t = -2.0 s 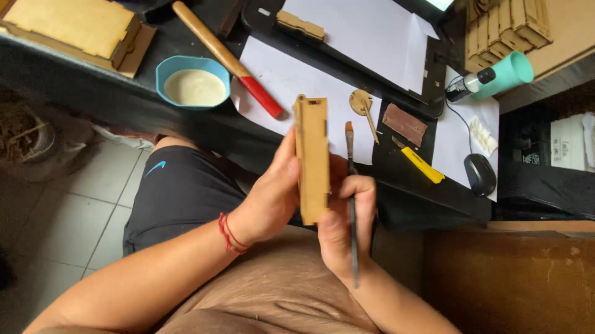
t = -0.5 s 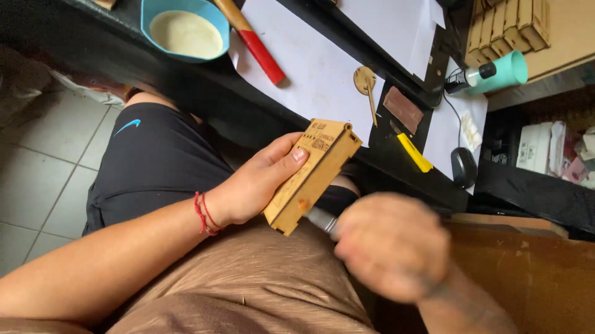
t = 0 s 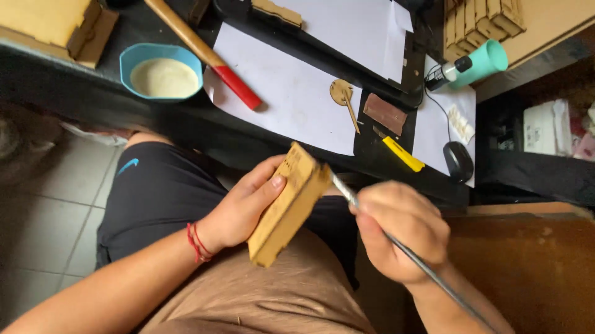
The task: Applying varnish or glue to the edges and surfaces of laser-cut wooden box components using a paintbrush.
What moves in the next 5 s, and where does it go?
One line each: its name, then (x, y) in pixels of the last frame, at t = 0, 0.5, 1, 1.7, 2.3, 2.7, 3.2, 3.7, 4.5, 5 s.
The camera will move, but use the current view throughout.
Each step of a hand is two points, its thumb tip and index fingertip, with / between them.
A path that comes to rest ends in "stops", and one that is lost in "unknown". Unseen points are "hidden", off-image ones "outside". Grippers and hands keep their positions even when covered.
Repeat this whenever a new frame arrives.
laser-cut wooden box with engraved lid: (290, 204) (294, 211) (280, 198) (283, 208) (289, 239) (307, 213) (342, 217) (336, 226) (328, 193) (311, 220)
black-handled paintbrush: (400, 246) (435, 268) (373, 282) (411, 241) (345, 262) (346, 259) (348, 279) (420, 248) (440, 230) (404, 264)
left hand: (282, 179)/(299, 163) (289, 175)/(308, 188) (272, 165)/(294, 176) (274, 174)/(299, 183) (263, 229)/(288, 178) (277, 222)/(297, 167) (304, 277)/(314, 222) (288, 233)/(287, 187) (298, 202)/(300, 193) (302, 213)/(326, 216)
right hand: (369, 213)/(373, 209) (403, 245)/(402, 231) (342, 265)/(347, 255) (404, 240)/(414, 229) (305, 277)/(322, 253) (317, 259)/(323, 260) (338, 249)/(332, 195) (365, 218)/(387, 213) (407, 218)/(427, 219) (368, 279)/(390, 276)

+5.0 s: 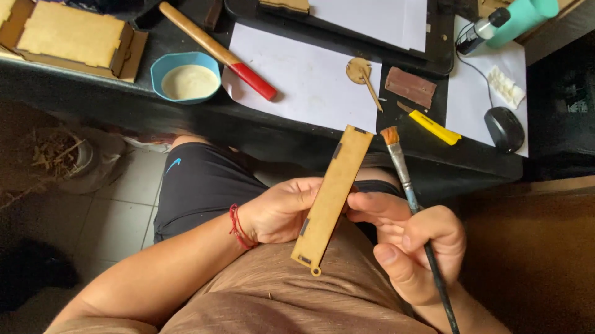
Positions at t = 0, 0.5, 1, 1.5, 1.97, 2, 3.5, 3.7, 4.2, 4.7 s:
laser-cut wooden box with engraved lid: (332, 199) (326, 191) (335, 174) (333, 172) (337, 173) (338, 174) (347, 203) stops
black-handled paintbrush: (420, 232) (373, 239) (350, 277) (363, 249) (360, 268) (361, 270) (352, 279) (353, 278) (355, 275) (360, 283)
left hand: (321, 191)/(347, 194) (319, 172)/(348, 174) (307, 160)/(327, 162) (303, 157)/(311, 174) (306, 157)/(312, 173) (307, 158)/(312, 175) (322, 184)/(334, 203) stops
right hand: (383, 248)/(406, 245) (355, 259)/(354, 251) (341, 282)/(326, 265) (354, 256)/(343, 242) (335, 256)/(339, 250) (339, 251)/(338, 247) (331, 250)/(333, 248) (333, 250)/(331, 244) (333, 250)/(335, 247) (330, 251)/(336, 249)

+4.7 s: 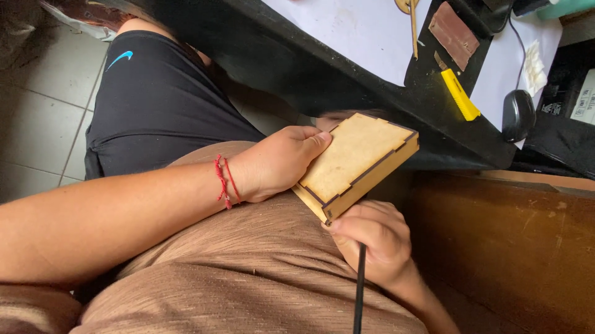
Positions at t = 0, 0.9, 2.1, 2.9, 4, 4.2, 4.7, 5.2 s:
laser-cut wooden box with engraved lid: (357, 166) (367, 167) (357, 166) (381, 70) (366, 68) (354, 72) (292, 81) (290, 75)
black-handled paintbrush: (362, 264) (347, 234) (401, 199) (429, 130) (359, 129) (461, 126) (466, 97) (434, 70)
left hand: (330, 135)/(339, 159) (350, 208)/(338, 128) (340, 133)/(366, 156) (346, 50)/(353, 31) (365, 18)/(379, 22) (348, 24)/(359, 25) (276, 38)/(305, 53) (267, 41)/(282, 33)
right hand: (329, 220)/(340, 221) (337, 198)/(343, 190) (385, 189)/(386, 177) (396, 127)/(392, 140) (342, 108)/(351, 109) (464, 138)/(406, 131) (441, 110)/(441, 105) (396, 95)/(393, 86)

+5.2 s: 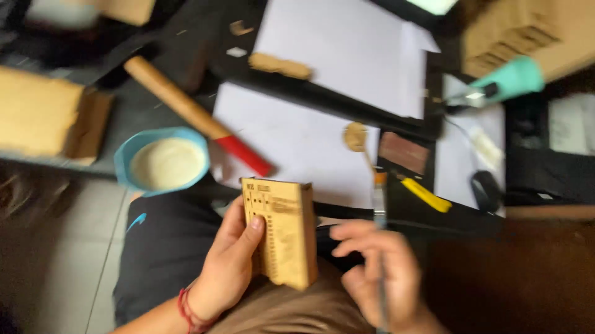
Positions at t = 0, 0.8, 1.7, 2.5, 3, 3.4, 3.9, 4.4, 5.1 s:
laser-cut wooden box with engraved lid: (281, 232) (321, 149) (308, 135) (290, 123) stops
black-handled paintbrush: (381, 250) (534, 240) (424, 181) (438, 192) (465, 195) stops
blue bowl of glue: (162, 161) (162, 161) (162, 161) (158, 157) (331, 250) (371, 218) (365, 181) (357, 195) (369, 194)
small bottle with black cap: (470, 98) (470, 98) (470, 98) (470, 98) (467, 92) (505, 105) (477, 225) (412, 184) (409, 206)
left hand: (258, 218)/(268, 199) (315, 165)/(300, 143) (261, 205)/(271, 198) (180, 190)/(142, 113) (334, 296)/(346, 215) (377, 254)/(391, 194) (365, 208)/(383, 163) (353, 224)/(376, 173) (376, 233)/(395, 177)
right hand: (361, 266)/(359, 248) (414, 228)/(408, 234) (328, 161)/(340, 143) (383, 189)/(379, 173) (451, 97)/(490, 84) (480, 106)/(506, 99) (464, 235)/(475, 207) (404, 189)/(412, 172) (387, 217)/(404, 186)

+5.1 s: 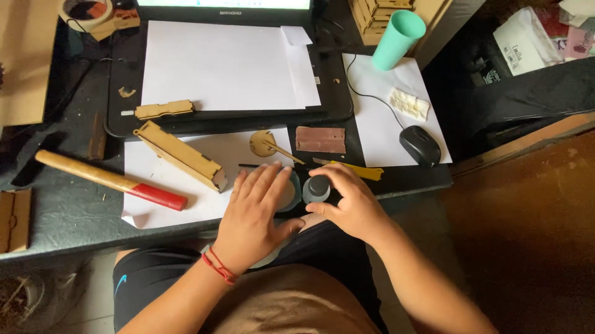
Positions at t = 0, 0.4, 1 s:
left hand: (305, 223)/(291, 166) (310, 214)/(297, 167) (313, 202)/(305, 173)
right hand: (305, 205)/(311, 171) (339, 195)/(318, 165) (343, 163)/(340, 160)

